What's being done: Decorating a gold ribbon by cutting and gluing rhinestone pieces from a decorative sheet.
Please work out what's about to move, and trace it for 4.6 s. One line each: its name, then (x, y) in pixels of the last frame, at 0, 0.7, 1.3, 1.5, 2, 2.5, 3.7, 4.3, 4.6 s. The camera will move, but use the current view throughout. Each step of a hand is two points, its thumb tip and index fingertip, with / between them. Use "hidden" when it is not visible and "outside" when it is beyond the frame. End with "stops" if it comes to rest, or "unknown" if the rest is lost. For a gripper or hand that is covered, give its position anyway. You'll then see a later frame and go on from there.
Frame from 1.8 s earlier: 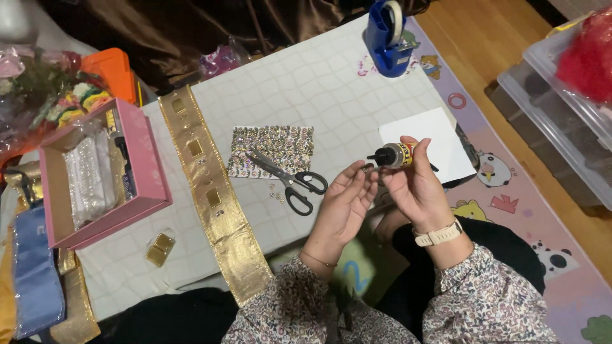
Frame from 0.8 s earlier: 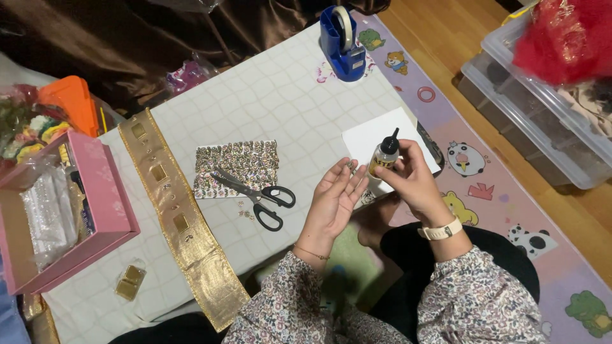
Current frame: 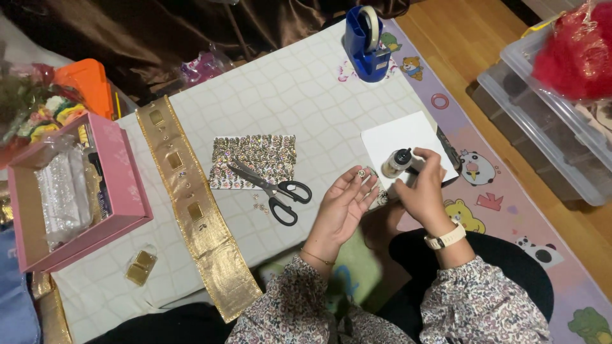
small round rhinestone piece: (362, 174) (273, 201) (182, 242) (179, 242) (170, 260) (176, 251) hidden (191, 247) hidden
left hand: (358, 178)/(360, 167) (269, 207)/(271, 195) (175, 250)/(179, 236) (171, 251)/(176, 237) (162, 265)/(169, 252) (168, 258)/(177, 246) (193, 258)/(192, 242) (187, 267)/(188, 249) (187, 267)/(189, 247)
right hand: (395, 182)/(417, 153) (303, 209)/(303, 211) (225, 246)/(219, 245) (215, 247)/(211, 245) (209, 247)/(203, 246) (197, 258)/(194, 245) (203, 263)/(194, 242) (199, 264)/(192, 242) (200, 265)/(188, 246)

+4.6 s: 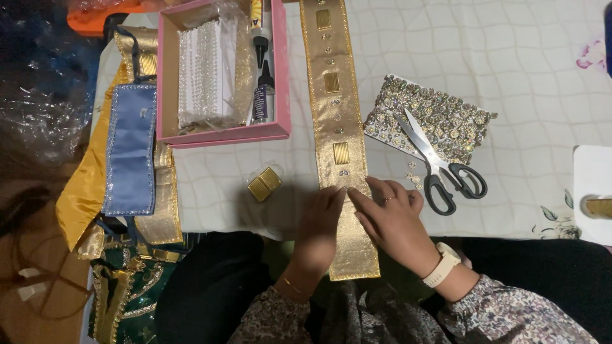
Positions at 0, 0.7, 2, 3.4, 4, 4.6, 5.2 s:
left hand: (335, 210)/(347, 192) (333, 208)/(348, 191) (334, 204)/(346, 192) (337, 214)/(348, 189) (332, 207)/(339, 191) (327, 199)/(329, 199) (335, 193)/(337, 201)
right hand: (356, 215)/(348, 190) (358, 215)/(347, 193) (357, 214)/(344, 190) (355, 215)/(357, 192) (353, 216)/(356, 191) (362, 205)/(378, 171) (347, 221)/(353, 209)

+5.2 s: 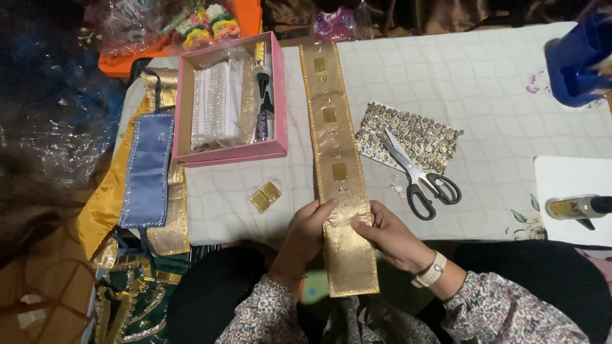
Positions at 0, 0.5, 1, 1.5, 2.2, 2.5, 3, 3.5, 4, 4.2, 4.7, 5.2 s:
left hand: (333, 198)/(335, 206) (354, 217)/(348, 210) (358, 206)/(340, 220) (364, 199)/(341, 218) (362, 196)/(341, 218) (361, 197)/(343, 219) (363, 197)/(348, 217) (348, 195)/(340, 216) (359, 192)/(343, 213) (363, 199)/(345, 221) (338, 191)/(337, 212) (338, 195)/(333, 220)
right hand: (344, 222)/(350, 212) (351, 223)/(355, 213) (351, 221)/(357, 213) (353, 222)/(358, 213) (358, 222)/(360, 210) (359, 221)/(362, 209) (355, 219)/(359, 209) (356, 218)/(360, 208) (356, 220)/(360, 208) (357, 218)/(361, 209) (362, 204)/(366, 194) (350, 207)/(352, 197)

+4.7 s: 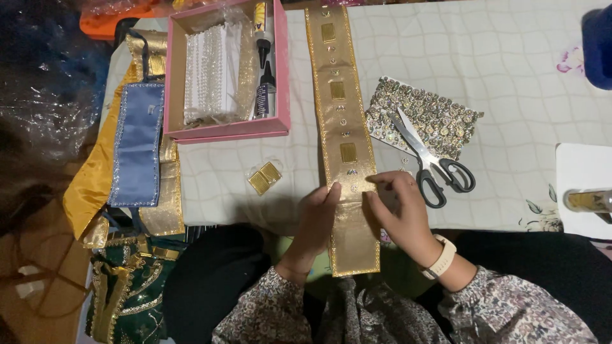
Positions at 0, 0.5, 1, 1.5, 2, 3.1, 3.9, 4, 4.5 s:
left hand: (344, 180)/(342, 201) (344, 184)/(338, 209) (360, 183)/(340, 207) (372, 185)/(349, 208) (370, 187)/(353, 209) (371, 185)/(355, 201) (368, 188)/(358, 204) (367, 188)/(358, 203) (368, 187)/(350, 196)
right hand: (369, 194)/(373, 183) (356, 196)/(358, 186) (358, 195)/(359, 185) (359, 195)/(361, 187) (358, 196)/(355, 185) (359, 188)/(379, 175) stops

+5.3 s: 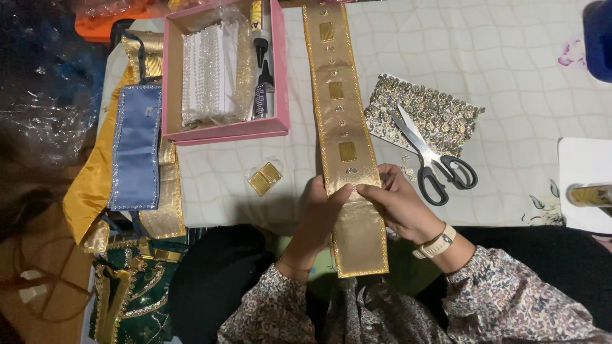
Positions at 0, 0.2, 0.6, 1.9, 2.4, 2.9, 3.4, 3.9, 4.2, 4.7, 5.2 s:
left hand: (358, 185)/(342, 182) (365, 188)/(341, 180) (356, 186)/(328, 176) (355, 192)/(319, 166) (355, 191)/(322, 169) (348, 188)/(318, 166) (355, 190)/(318, 168) (335, 197)/(321, 168) (341, 185)/(341, 190) (335, 183)/(330, 178) (338, 183)/(320, 167)
right hand: (353, 189)/(371, 170) (352, 189)/(371, 171) (353, 186)/(369, 170) (354, 186)/(375, 169) (355, 187)/(376, 169) (354, 186)/(375, 167) (358, 176)/(373, 162) (361, 183)/(363, 180) (362, 180)/(362, 183) (369, 174)/(382, 173) (368, 175)/(377, 174)

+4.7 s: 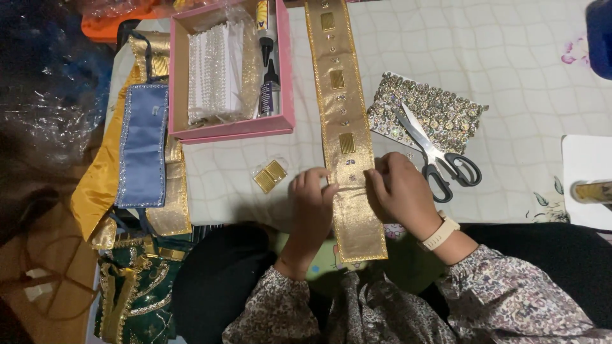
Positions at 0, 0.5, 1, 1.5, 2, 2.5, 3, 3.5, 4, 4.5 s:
small round rhinestone piece: (353, 179) (353, 179) (355, 175) (357, 171) (360, 167) (363, 173) (363, 172) (364, 171) hidden hidden
gold ribbon with square ornaments: (345, 136) (346, 135) (346, 134) (349, 130) (350, 128) (353, 132) (354, 131) (355, 129) (358, 125) (360, 123)
left hand: (336, 179)/(331, 175) (338, 180)/(321, 165) (363, 177)/(345, 169) (363, 169)/(347, 169) (356, 151)/(352, 158) (369, 155)/(362, 159) (368, 155)/(360, 161) (347, 159)/(351, 183) (353, 155)/(351, 185) (356, 159)/(353, 183)
right hand: (369, 171)/(382, 170) (368, 173)/(378, 171) (374, 171)/(376, 180) (376, 165)/(375, 175) (353, 162)/(373, 174) (358, 172)/(379, 180) (358, 169)/(382, 177) stops

